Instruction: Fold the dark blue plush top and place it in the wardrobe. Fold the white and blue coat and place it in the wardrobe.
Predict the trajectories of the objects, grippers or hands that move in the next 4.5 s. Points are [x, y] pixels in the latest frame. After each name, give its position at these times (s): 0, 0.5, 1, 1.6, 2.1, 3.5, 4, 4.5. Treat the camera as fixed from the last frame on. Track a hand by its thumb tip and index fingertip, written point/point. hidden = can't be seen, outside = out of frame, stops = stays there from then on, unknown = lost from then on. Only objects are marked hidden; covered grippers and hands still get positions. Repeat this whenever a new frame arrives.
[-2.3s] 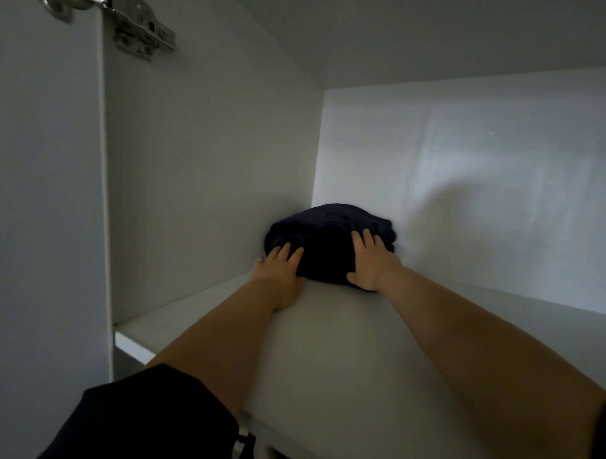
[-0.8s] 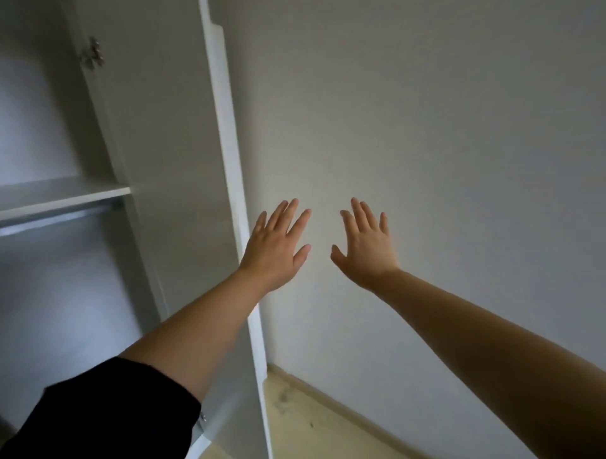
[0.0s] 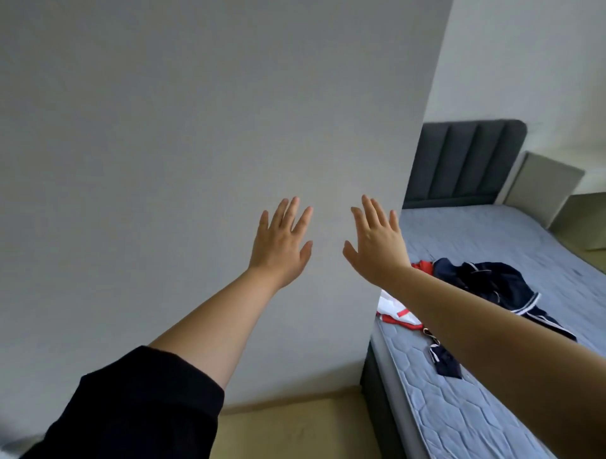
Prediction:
white and navy zip jacket: [445, 361] [445, 361] [445, 361] [445, 361] [445, 361] [475, 347] [461, 363] [459, 365]
left hand: [309, 238]/[306, 204] [365, 256]/[365, 228] [366, 310]/[365, 287] [424, 357]/[422, 336] [427, 383]/[419, 362] [413, 363]/[414, 361] [420, 373]/[419, 372] [385, 380]/[382, 375]
right hand: [342, 235]/[352, 202] [387, 251]/[389, 226] [387, 307]/[385, 288] [437, 357]/[437, 339] [440, 378]/[443, 354] [434, 359]/[435, 350] [431, 404]/[431, 409] [448, 370]/[446, 370]

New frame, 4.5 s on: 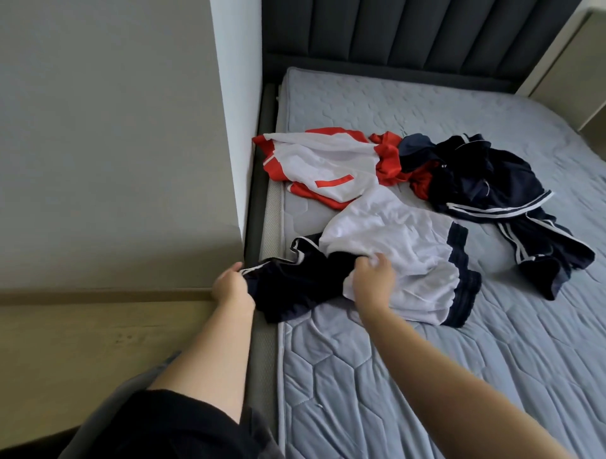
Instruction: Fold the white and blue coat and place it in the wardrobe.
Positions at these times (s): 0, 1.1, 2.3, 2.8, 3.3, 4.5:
white and navy zip jacket: [388, 256] [303, 276] [326, 297] [325, 300] [315, 305] hidden
left hand: [246, 269]/[248, 263] [250, 229]/[267, 236] [285, 260]/[274, 241] [282, 256]/[287, 231] [254, 191]/[272, 192] unknown
right hand: [365, 261]/[359, 261] [326, 234]/[312, 234] [321, 234]/[344, 220] [318, 266]/[315, 247] [292, 304]/[296, 221] unknown

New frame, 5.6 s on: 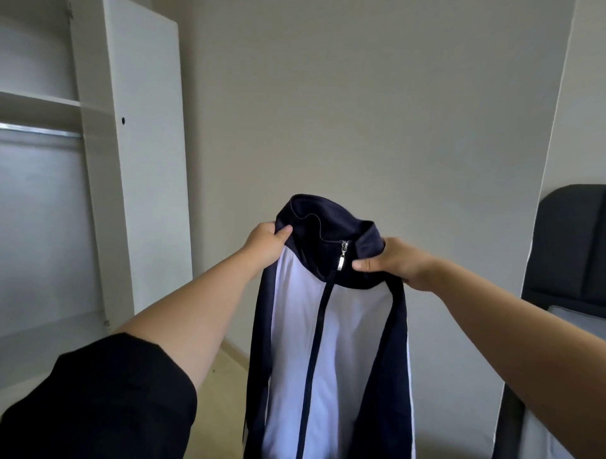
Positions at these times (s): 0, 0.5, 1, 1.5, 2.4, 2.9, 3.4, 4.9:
white and navy zip jacket: [324, 345] [333, 356] [341, 360] [356, 349] [350, 372] [371, 370] [489, 353] outside
left hand: [288, 225]/[293, 233] [295, 242]/[290, 253] [300, 248]/[295, 255] [301, 258]/[317, 239] [312, 268]/[304, 262] [334, 243]/[323, 248] [441, 194]/[424, 198] [598, 436]/[598, 446]
right hand: [352, 270]/[348, 258] [382, 269]/[391, 273] [393, 262]/[388, 262] [407, 241]/[399, 238] [397, 263]/[409, 260] [449, 255]/[458, 266] outside outside

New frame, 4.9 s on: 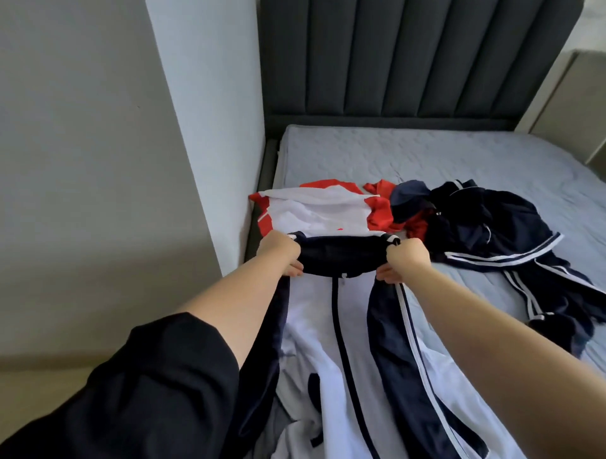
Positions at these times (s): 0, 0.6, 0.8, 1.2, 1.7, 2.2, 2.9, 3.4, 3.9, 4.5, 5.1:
white and navy zip jacket: [346, 364] [351, 338] [349, 351] [343, 355] [339, 354] [346, 372] [353, 375] [356, 372] [355, 373] [354, 384] [353, 393]
left hand: [288, 252]/[290, 258] [303, 315]/[295, 289] [282, 346]/[276, 328] [296, 368]/[294, 373] [246, 358]/[257, 363] [278, 437]/[274, 424] outside outside outside outside [276, 431]/[262, 401]
right hand: [392, 251]/[388, 263] [331, 317]/[342, 294] [326, 352]/[331, 334] [321, 376]/[336, 337] [329, 361]/[334, 340] [331, 418]/[328, 404] outside/[445, 439] outside outside/[439, 454] outside outside/[406, 436]

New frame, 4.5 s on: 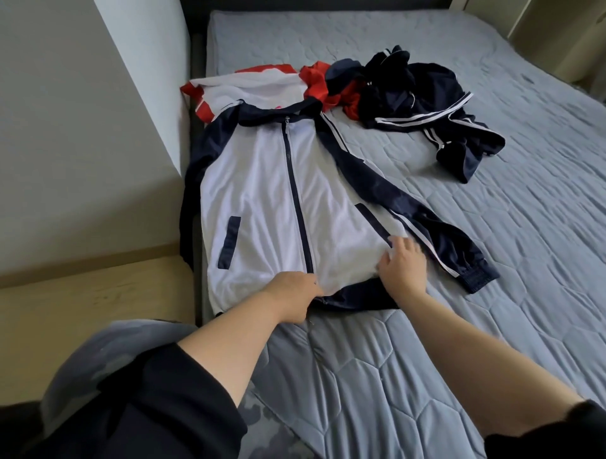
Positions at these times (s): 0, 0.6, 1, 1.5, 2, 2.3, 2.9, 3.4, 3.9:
white and navy zip jacket: [298, 210] [299, 220] [295, 220] [292, 222] [299, 222] [300, 223] [300, 227] [297, 220] [293, 225]
left hand: [302, 301]/[321, 293] [239, 249]/[225, 236] [230, 264]/[216, 276] [207, 287]/[189, 271] [286, 266]/[281, 241] [299, 264]/[295, 241] [294, 257]/[292, 241] [272, 238]/[275, 238] [259, 243]/[266, 246]
right hand: [389, 254]/[391, 245] [337, 270]/[342, 243] [280, 262]/[286, 237] [277, 265]/[285, 242] [323, 241]/[321, 235] [380, 224]/[386, 205] [382, 218]/[384, 215] [309, 226]/[314, 216] [294, 236]/[294, 245]

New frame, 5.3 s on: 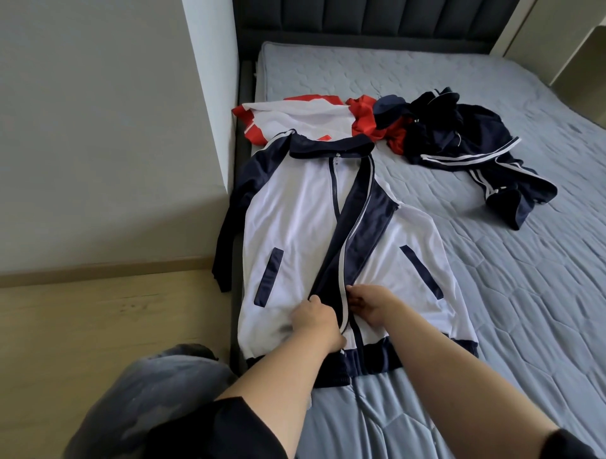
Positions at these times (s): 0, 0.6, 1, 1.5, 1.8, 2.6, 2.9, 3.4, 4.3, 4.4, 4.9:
left hand: [341, 333]/[321, 313] [286, 299]/[275, 304] [280, 319]/[278, 322] [273, 325]/[268, 329] [272, 304]/[289, 285] [329, 270]/[329, 277] [333, 268]/[335, 273] [338, 278]/[337, 280] [346, 281]/[318, 253] [342, 277]/[324, 248] [350, 294]/[355, 266]
right hand: [343, 291]/[343, 293] [351, 290]/[352, 291] [370, 299]/[370, 305] [367, 302]/[375, 270] [329, 347]/[310, 310] [389, 276]/[387, 286] [399, 275]/[397, 271] [430, 310]/[442, 310] [456, 312]/[454, 312] [444, 313]/[455, 300] [382, 300]/[396, 275]

